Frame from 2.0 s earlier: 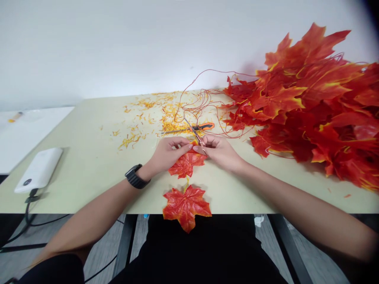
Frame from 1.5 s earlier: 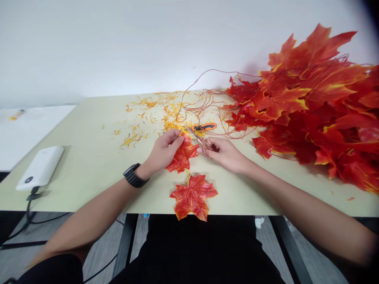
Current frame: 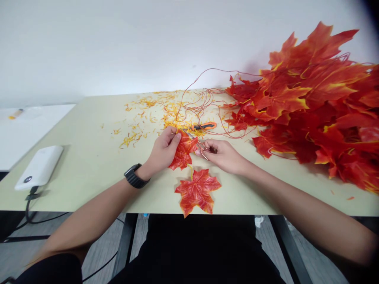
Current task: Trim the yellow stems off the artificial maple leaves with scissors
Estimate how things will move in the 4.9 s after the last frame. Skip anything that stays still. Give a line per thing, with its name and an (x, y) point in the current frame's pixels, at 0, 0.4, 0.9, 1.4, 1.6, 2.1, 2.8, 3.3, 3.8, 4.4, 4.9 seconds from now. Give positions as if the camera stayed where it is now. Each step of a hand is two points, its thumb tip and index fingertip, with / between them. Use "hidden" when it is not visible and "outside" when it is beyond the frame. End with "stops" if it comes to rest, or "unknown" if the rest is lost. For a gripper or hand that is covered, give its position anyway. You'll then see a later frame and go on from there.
small metal scissors: (198, 144) (197, 144) (197, 143) (203, 138) (200, 142) (197, 144) (196, 144) (196, 145) (195, 144) (196, 144) (204, 136)

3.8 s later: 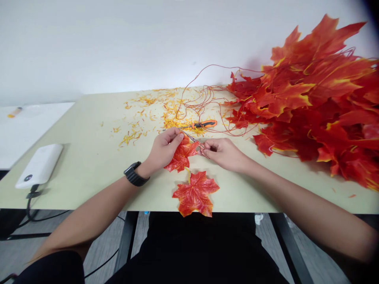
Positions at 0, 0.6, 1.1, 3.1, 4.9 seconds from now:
small metal scissors: (196, 142) (196, 142) (205, 133) hidden (233, 108)
right hand: (199, 151)/(212, 154) (197, 153)/(214, 153) (198, 143)/(214, 149) unknown

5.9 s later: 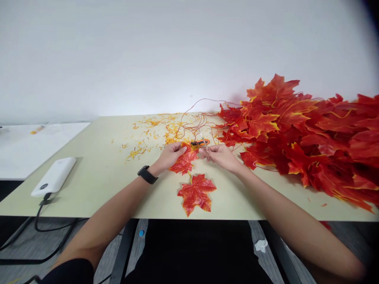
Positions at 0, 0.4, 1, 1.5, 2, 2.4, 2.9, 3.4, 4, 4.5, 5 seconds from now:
small metal scissors: (207, 150) (199, 150) (196, 153) stops
left hand: (190, 147)/(179, 154) (188, 148)/(182, 152) (189, 148)/(186, 153) stops
right hand: (197, 150)/(204, 159) (195, 156)/(210, 159) (194, 160)/(209, 162) stops

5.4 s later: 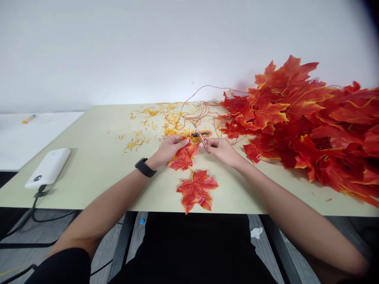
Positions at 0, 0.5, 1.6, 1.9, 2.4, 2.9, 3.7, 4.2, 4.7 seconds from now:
red two-leaf maple sprig: (188, 163) (192, 164) (196, 168) (199, 166) (191, 153) (191, 158) (190, 161) stops
small metal scissors: (204, 140) (203, 137) (203, 135) (205, 130) (218, 122) (196, 142) stops
left hand: (192, 140)/(182, 148) (185, 131)/(187, 140) (190, 148)/(194, 146) (187, 136)/(187, 136) (183, 131)/(181, 133) (187, 133)/(184, 138) (189, 133)/(184, 142) stops
right hand: (196, 146)/(209, 153) (194, 151)/(207, 150) (195, 153)/(202, 148) (199, 141)/(200, 144) (212, 126)/(224, 139) (192, 147)/(208, 153) stops

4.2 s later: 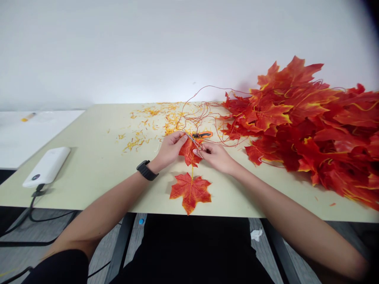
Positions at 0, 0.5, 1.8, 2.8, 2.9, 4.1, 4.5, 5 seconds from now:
small metal scissors: (197, 145) (197, 145) (196, 145) (196, 145) (196, 145) (211, 135) (214, 130) (200, 141)
right hand: (192, 149)/(207, 156) (193, 149)/(207, 156) (192, 151)/(207, 156) (191, 151)/(207, 155) (191, 151)/(207, 156) (200, 142)/(211, 146) (204, 136)/(218, 145) (200, 150)/(215, 152)

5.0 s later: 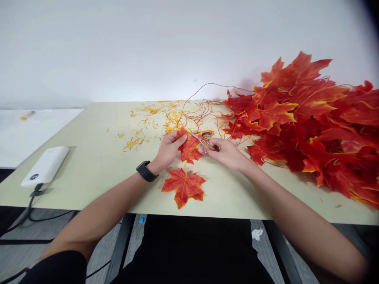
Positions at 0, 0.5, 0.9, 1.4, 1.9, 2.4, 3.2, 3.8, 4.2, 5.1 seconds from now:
red two-leaf maple sprig: (187, 159) (191, 164) (193, 163) (194, 162) (192, 162) (189, 158) stops
small metal scissors: (201, 140) (210, 133) (215, 130) (216, 130) (211, 131) (200, 138) (198, 141) (197, 141) (197, 141) (212, 136)
left hand: (191, 135)/(185, 142) (196, 138)/(190, 146) (195, 141)/(192, 130) (200, 145)/(200, 143) (198, 143)/(199, 144) (191, 136)/(190, 141) (189, 138)/(193, 138) (189, 138)/(193, 138) (189, 137)/(192, 138) (193, 139)/(193, 138)
right hand: (201, 150)/(217, 152) (196, 148)/(209, 148) (199, 146)/(210, 146) (200, 145)/(210, 146) (197, 145)/(210, 147) (199, 149)/(214, 150) (196, 151)/(211, 154) (199, 150)/(211, 155) (200, 151)/(212, 155) (202, 140)/(210, 144)

